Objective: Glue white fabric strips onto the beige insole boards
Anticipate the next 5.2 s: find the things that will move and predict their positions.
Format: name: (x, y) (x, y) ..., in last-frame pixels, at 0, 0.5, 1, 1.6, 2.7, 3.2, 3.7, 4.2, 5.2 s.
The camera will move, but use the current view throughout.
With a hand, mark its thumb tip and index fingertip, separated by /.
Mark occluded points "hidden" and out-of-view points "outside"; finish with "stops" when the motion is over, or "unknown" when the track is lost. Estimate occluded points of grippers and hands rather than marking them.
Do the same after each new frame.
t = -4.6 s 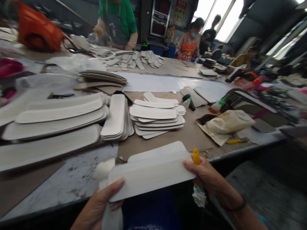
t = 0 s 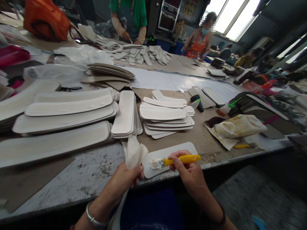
yellow-handled glue brush: (175, 161) (211, 153) (187, 175) (209, 155) (151, 168) (180, 157) (208, 146) (161, 155) (192, 149)
bundle of white fabric strips: (130, 169) (132, 161) (132, 161) (132, 160) (127, 169) (132, 159) (117, 181) (129, 183) (133, 174)
single white fabric strip: hidden hidden hidden hidden (142, 159) (168, 162) (197, 166) (186, 181) (165, 158)
right hand: (176, 157)/(174, 159) (208, 150)/(206, 151) (184, 174)/(182, 171) (206, 152)/(203, 153) (141, 168)/(146, 176) unknown

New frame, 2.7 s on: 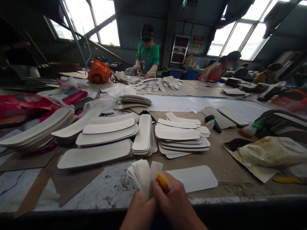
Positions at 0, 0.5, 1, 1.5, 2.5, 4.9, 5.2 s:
yellow-handled glue brush: (164, 184) (190, 176) (218, 167) (174, 175) (210, 174) (235, 194) (228, 201)
bundle of white fabric strips: (143, 182) (147, 175) (134, 195) (144, 200) (148, 191) (145, 193) (141, 200)
single white fabric strip: (156, 174) (179, 179) (207, 186) (201, 207) (179, 181) (185, 181) (185, 181)
left hand: (164, 189)/(163, 191) (138, 164)/(140, 161) (152, 190)/(151, 197) (157, 186)/(153, 196) (160, 184)/(155, 207) (159, 184)/(148, 203) (155, 182)/(145, 197)

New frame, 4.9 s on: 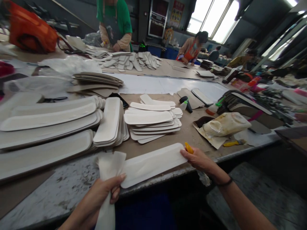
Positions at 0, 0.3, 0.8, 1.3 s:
yellow-handled glue brush: (197, 164) (190, 172) (190, 124) (166, 146)
bundle of white fabric strips: (109, 187) (99, 198) (106, 165) (119, 175)
beige insole board: (153, 165) (152, 166) (153, 114) (149, 110)
single white fabric strip: (153, 164) (152, 166) (153, 114) (149, 110)
left hand: (126, 173)/(114, 195) (119, 174)/(107, 192) (120, 149)/(122, 154) (132, 164)/(134, 170)
right hand: (179, 149)/(185, 156) (182, 155)/(187, 161) (177, 113)/(184, 120) (156, 144)/(162, 153)

